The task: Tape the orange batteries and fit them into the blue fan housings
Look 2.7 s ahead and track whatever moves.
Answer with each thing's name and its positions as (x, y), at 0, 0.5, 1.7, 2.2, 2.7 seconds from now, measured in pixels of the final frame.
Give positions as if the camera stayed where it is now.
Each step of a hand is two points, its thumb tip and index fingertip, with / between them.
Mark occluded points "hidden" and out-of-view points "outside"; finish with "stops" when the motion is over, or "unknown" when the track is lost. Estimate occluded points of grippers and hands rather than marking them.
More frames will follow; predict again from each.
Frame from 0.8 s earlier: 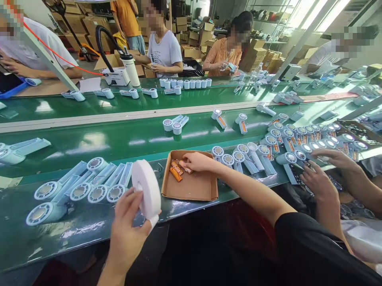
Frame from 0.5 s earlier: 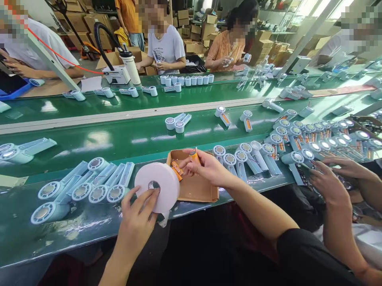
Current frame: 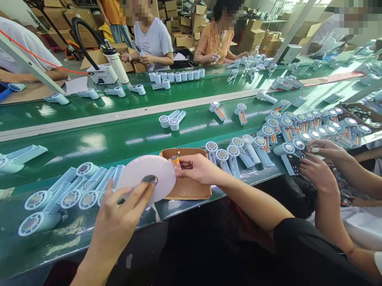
white tape roll: (147, 180) (163, 189) stops
orange battery: (176, 164) (223, 122) (206, 121) (200, 126) hidden
light blue fan housing: (177, 121) (177, 121) (200, 129) (197, 127) (195, 128)
left hand: (134, 199)/(156, 185) (164, 159)/(164, 164) (195, 134)/(195, 130) (197, 126)/(195, 123) (192, 135)/(193, 133)
right hand: (169, 184)/(168, 176) (221, 120)/(228, 109) (199, 123)/(201, 121) (198, 130)/(197, 126) unknown

